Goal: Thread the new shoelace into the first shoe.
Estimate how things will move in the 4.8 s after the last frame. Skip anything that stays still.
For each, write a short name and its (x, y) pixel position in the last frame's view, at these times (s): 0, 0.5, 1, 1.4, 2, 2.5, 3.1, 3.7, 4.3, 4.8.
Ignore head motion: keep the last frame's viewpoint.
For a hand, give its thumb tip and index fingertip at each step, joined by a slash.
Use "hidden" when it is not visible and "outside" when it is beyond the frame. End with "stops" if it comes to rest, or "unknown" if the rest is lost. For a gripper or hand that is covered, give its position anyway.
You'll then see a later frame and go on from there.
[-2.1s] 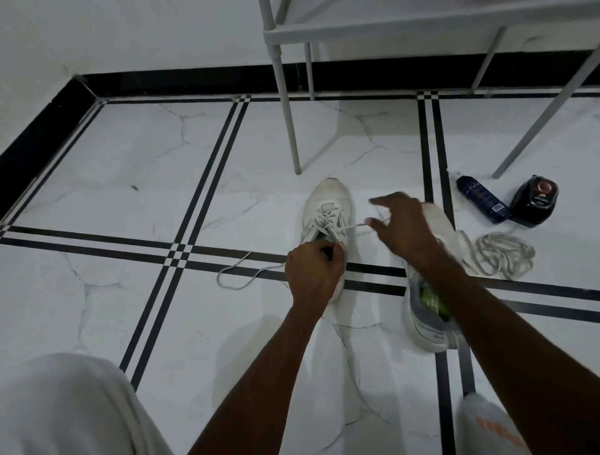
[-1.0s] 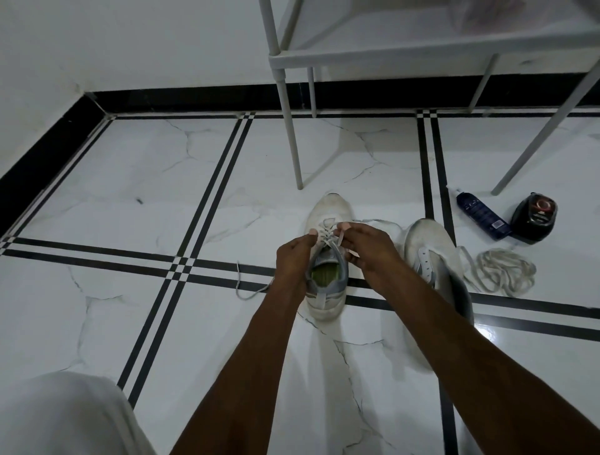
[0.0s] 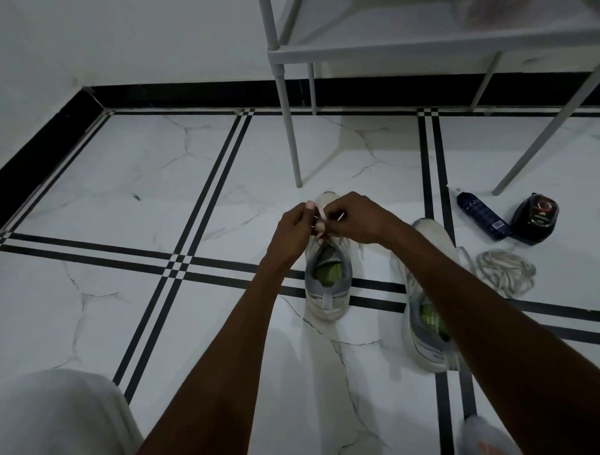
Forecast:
white shoelace: (324, 230) (326, 226) (324, 225) (321, 227) (331, 228) (334, 227) (330, 227) (329, 205) (331, 138) (330, 136)
left hand: (312, 200)/(326, 218) (324, 230)/(331, 214) (301, 200)/(297, 215) (264, 211)/(252, 219) (294, 226)/(302, 239) (329, 231)/(323, 241) (306, 222)/(316, 230) (291, 124)/(312, 132) outside outside
right hand: (317, 225)/(333, 233) (327, 220)/(329, 215) (328, 225)/(331, 219) (321, 224)/(326, 218) (355, 225)/(363, 224) (348, 232)/(351, 240) (353, 211)/(348, 218) (350, 114)/(333, 123) outside outside

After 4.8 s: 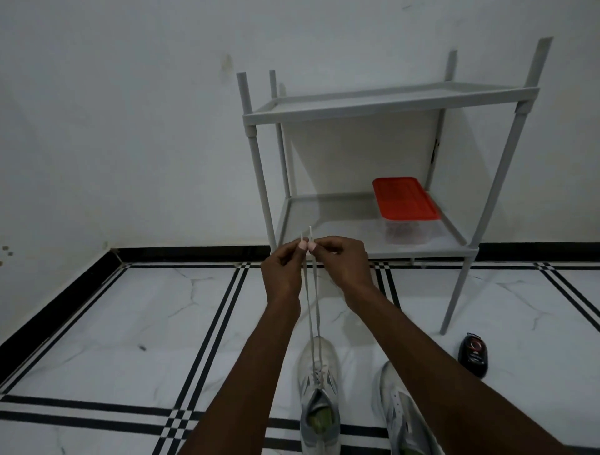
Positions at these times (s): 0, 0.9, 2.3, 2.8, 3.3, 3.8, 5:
white shoelace: (315, 328) (312, 325) (319, 378) (318, 368) (317, 371) stops
left hand: (305, 243)/(305, 238) (299, 241)/(301, 237) (304, 382)/(302, 395) (304, 361)/(315, 358) (312, 368)/(310, 360) (313, 373)/(305, 352) (312, 372)/(315, 362)
right hand: (310, 241)/(309, 241) (303, 244)/(303, 241) (333, 382)/(337, 395) (328, 363)/(320, 351) (319, 367)/(319, 365) (317, 369)/(313, 368) (320, 369)/(323, 367)

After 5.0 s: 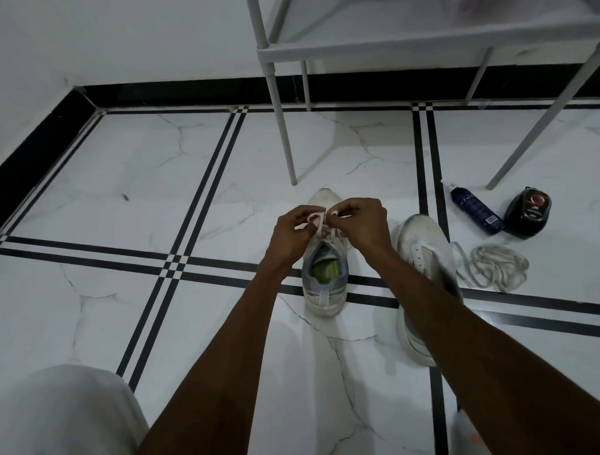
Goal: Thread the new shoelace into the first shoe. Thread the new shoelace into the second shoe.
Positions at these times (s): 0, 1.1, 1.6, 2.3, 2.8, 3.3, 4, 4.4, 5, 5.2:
white sneaker (left foot): (325, 253) (325, 253) (325, 253) (325, 253) (325, 253) (324, 253) (278, 254) stops
white shoelace: (322, 224) (326, 232) (325, 233) (325, 232) (327, 233) (324, 234) (279, 234) stops
white sneaker (right foot): (429, 281) (429, 281) (429, 281) (429, 281) (429, 281) (429, 281) (429, 281) (429, 281) (432, 288) (414, 276)
left hand: (316, 222)/(321, 211) (284, 244)/(286, 243) (287, 242)/(287, 236) (308, 245)/(301, 239) (298, 241)/(299, 240) (303, 243)/(302, 247) (260, 244)/(260, 243) (354, 231)/(352, 228) (429, 263)/(422, 266) (411, 251)/(391, 249)
right hand: (327, 219)/(331, 217) (374, 242)/(382, 243) (371, 246)/(368, 239) (351, 249)/(350, 222) (359, 238)/(359, 240) (348, 246)/(349, 249) (289, 251)/(296, 251) (361, 244)/(363, 234) (443, 263)/(433, 274) (424, 269)/(420, 264)

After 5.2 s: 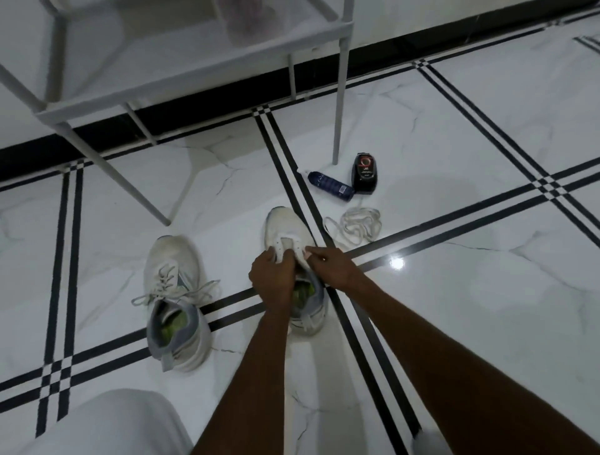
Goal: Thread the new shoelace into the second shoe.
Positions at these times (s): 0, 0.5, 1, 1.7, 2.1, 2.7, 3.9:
white shoelace: (357, 226) (357, 226) (358, 222) (350, 220) (335, 217) (329, 221) (340, 219)
left hand: (289, 247)/(276, 251) (286, 242)/(271, 249) (290, 253)/(276, 253) (286, 253)/(268, 251) (292, 244)/(264, 246) (264, 224)/(272, 223) (283, 248)/(269, 244)
right hand: (307, 256)/(306, 252) (325, 240)/(318, 236) (330, 233)/(328, 234) (319, 235)/(319, 240) (309, 202)/(311, 203) (307, 215)/(304, 208) (288, 240)/(287, 241)

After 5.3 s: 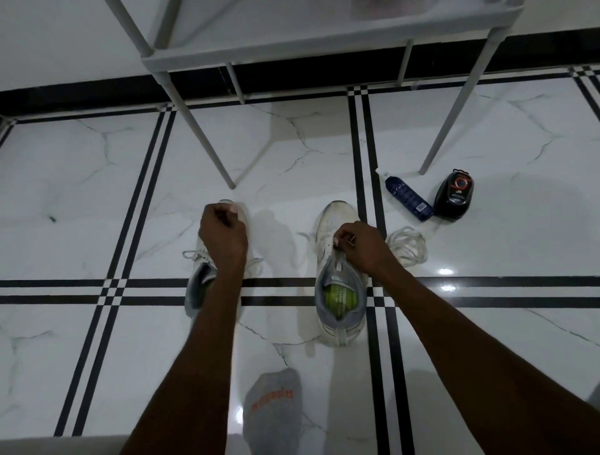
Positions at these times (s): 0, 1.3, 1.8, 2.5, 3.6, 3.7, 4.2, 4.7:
white shoelace: (404, 247) (318, 233) (377, 231) (360, 227) (314, 225) (315, 229) (313, 227) (333, 233)
left hand: (232, 213)/(230, 210) (266, 222)/(268, 221) (352, 220)/(351, 205) (332, 205)/(331, 198) (275, 204)/(268, 202) (307, 212)/(293, 187) (293, 213)/(286, 204) (334, 220)/(333, 221)
right hand: (338, 240)/(336, 244) (341, 242)/(341, 246) (357, 187)/(361, 200) (349, 197)/(357, 200) (347, 203)/(355, 202) (340, 203)/(349, 203) (352, 209)/(357, 209) (353, 251)/(373, 237)

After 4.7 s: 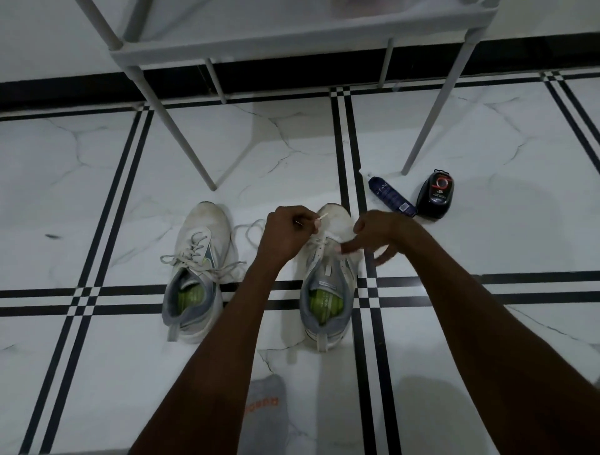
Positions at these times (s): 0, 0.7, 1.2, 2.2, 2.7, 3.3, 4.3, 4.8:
white sneaker (right foot): (329, 277) (310, 275) stops
white shoelace: (317, 235) (249, 243) (252, 242) (253, 240) (300, 235) (327, 233) (334, 227) (329, 232)
left hand: (317, 222)/(316, 222) (302, 239)/(300, 242) (307, 244)/(305, 249) (318, 232)/(314, 249) (311, 243)/(314, 251) (310, 245)/(314, 248) (312, 247)/(316, 254) (312, 247)/(315, 254)
right hand: (336, 253)/(356, 238) (318, 241)/(322, 246) (325, 241)/(321, 244) (325, 236)/(322, 239) (351, 191)/(359, 194) (417, 168)/(419, 167) (395, 175)/(391, 185) (335, 215)/(339, 222)

